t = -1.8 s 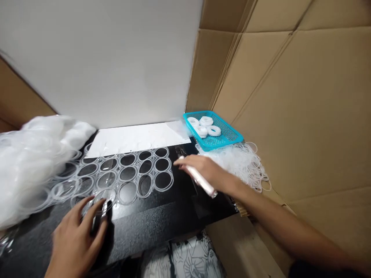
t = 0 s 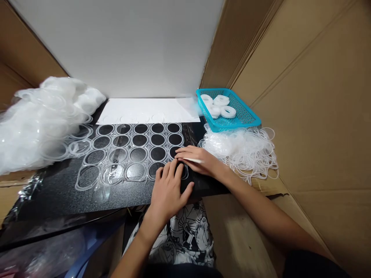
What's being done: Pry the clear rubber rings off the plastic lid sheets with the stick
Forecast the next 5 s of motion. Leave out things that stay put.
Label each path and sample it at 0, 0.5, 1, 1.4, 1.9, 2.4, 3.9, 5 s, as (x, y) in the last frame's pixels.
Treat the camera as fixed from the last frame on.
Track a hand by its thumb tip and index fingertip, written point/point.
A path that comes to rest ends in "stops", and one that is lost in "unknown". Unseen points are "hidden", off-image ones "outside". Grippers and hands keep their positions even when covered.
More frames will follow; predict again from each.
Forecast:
white pen-like stick: (191, 160) (178, 110) (173, 146) (174, 147) (167, 163) (157, 114) (144, 145) (126, 146)
left hand: (190, 181)/(184, 164) (190, 184)/(185, 167) (168, 182)/(165, 169) (169, 180)/(165, 167) (170, 180)/(164, 165) (169, 182)/(166, 169) (150, 181)/(143, 168) (124, 183)/(121, 171)
right hand: (182, 160)/(174, 161) (171, 113)/(165, 117) (159, 156)/(157, 160) (160, 156)/(157, 160) (159, 159)/(154, 158) (152, 117)/(150, 122) (139, 138)/(134, 139) (112, 160)/(111, 166)

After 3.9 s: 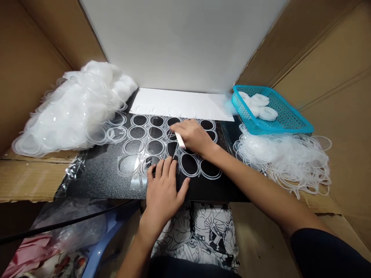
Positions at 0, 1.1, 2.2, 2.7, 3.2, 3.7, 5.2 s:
white pen-like stick: (179, 138) (164, 138) (158, 93) (142, 138) (143, 152) (141, 138) (136, 141)
left hand: (185, 177)/(178, 162) (161, 175)/(157, 163) (163, 176)/(160, 164) (140, 174)/(136, 163) (142, 173)/(137, 159) (142, 173)/(136, 162) (142, 174)/(135, 163)
right hand: (176, 131)/(169, 132) (151, 150)/(148, 156) (148, 102)/(145, 107) (128, 152)/(127, 157) (128, 156)/(127, 159) (128, 151)/(128, 155) (134, 132)/(130, 134)

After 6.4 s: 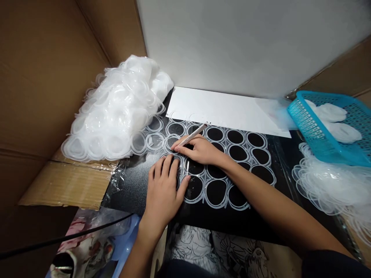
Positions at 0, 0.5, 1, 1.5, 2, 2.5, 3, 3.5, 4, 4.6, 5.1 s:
white pen-like stick: (191, 137) (183, 154) (200, 98) (215, 140) (215, 141) (215, 145) (204, 135) (216, 83) (331, 195) (274, 159) (250, 160)
clear plastic sheet of circular rings: (213, 162) (213, 162) (207, 157) (210, 158) (210, 158) (210, 158) (207, 156) (210, 157) (214, 164) (221, 166) (217, 167)
bunch of clear rubber rings: hidden hidden (191, 110) hidden hidden hidden (194, 136) (225, 157) (262, 183) (247, 155) (228, 160)
left hand: (186, 176)/(179, 160) (186, 173)/(178, 158) (185, 174)/(178, 161) (201, 176)/(197, 163) (205, 177)/(200, 164) (205, 177)/(201, 164) (206, 177)/(199, 161) (205, 183)/(203, 168) (257, 235)/(257, 223) (237, 195)/(237, 179) (237, 196)/(236, 178)
right hand: (175, 148)/(170, 151) (176, 149)/(170, 149) (188, 107)/(182, 110) (198, 151)/(193, 152) (199, 152)/(194, 154) (199, 153)/(193, 156) (196, 139)/(189, 139) (208, 84)/(205, 92) (288, 188)/(272, 185) (245, 157)/(236, 156) (232, 166)/(224, 167)

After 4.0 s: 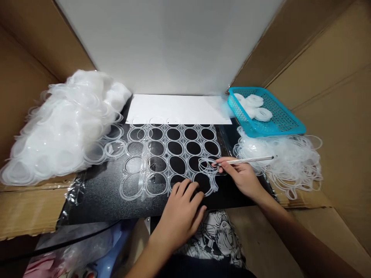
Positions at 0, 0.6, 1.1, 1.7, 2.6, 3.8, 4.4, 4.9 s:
white pen-like stick: (245, 161) (208, 143) (197, 148) (190, 113) (218, 150) (238, 148) (224, 126) (232, 129)
bunch of clear rubber rings: (208, 164) (190, 144) (181, 152) (189, 111) (203, 150) (217, 150) (217, 127) (216, 134)
left hand: (205, 206)/(206, 197) (191, 179)/(190, 166) (191, 179)/(189, 166) (192, 178)/(188, 166) (211, 181)/(207, 168) (233, 183)/(225, 169) (236, 182)/(225, 167) (236, 166)/(225, 153)
right hand: (221, 163)/(215, 164) (188, 146)/(182, 147) (184, 156)/(179, 159) (187, 108)/(181, 108) (204, 156)/(198, 160) (223, 155)/(217, 157) (223, 121)/(214, 121) (219, 138)/(214, 141)

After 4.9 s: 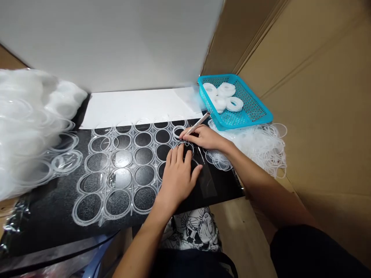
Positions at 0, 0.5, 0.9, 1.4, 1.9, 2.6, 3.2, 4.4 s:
white pen-like stick: (195, 126) (196, 133) (184, 110) (198, 127) (196, 143) (190, 144) (188, 141) (261, 78)
bunch of clear rubber rings: (180, 133) (179, 133) (180, 115) (180, 134) (180, 133) (180, 136) (179, 134) (248, 88)
left hand: (200, 166)/(191, 152) (199, 161)/(191, 147) (199, 162)/(190, 148) (197, 163)/(190, 149) (196, 164)/(190, 149) (196, 163)/(190, 149) stops
right hand: (183, 137)/(179, 140) (184, 140)/(179, 143) (181, 115)/(175, 117) (186, 135)/(182, 137) (185, 140)/(181, 140) (183, 140)/(180, 140) (185, 140)/(180, 139) (250, 86)/(247, 82)

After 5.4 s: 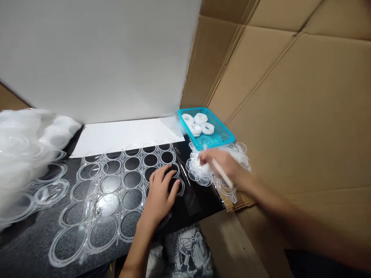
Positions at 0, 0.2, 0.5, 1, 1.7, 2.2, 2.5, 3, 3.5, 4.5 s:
white pen-like stick: (222, 173) (190, 210) (192, 194) (161, 199) (123, 151) (217, 118) (213, 128) (216, 122) (181, 150) (181, 150)
clear plastic sheet of circular rings: (122, 191) (121, 193) (125, 191) (133, 191) (133, 193) (126, 193) stops
left hand: (176, 182)/(177, 173) (169, 202)/(171, 191) (166, 221)/(170, 220) (116, 240)/(114, 227) (108, 247)/(108, 233) (110, 239)/(104, 225) unknown
right hand: (201, 158)/(197, 162) (180, 209)/(176, 202) (181, 189)/(179, 189) (150, 194)/(148, 191) (124, 154)/(118, 151) (218, 119)/(213, 117) (215, 128)/(211, 128) (199, 130)/(192, 136) (171, 159)/(170, 159) (173, 158)/(171, 160)

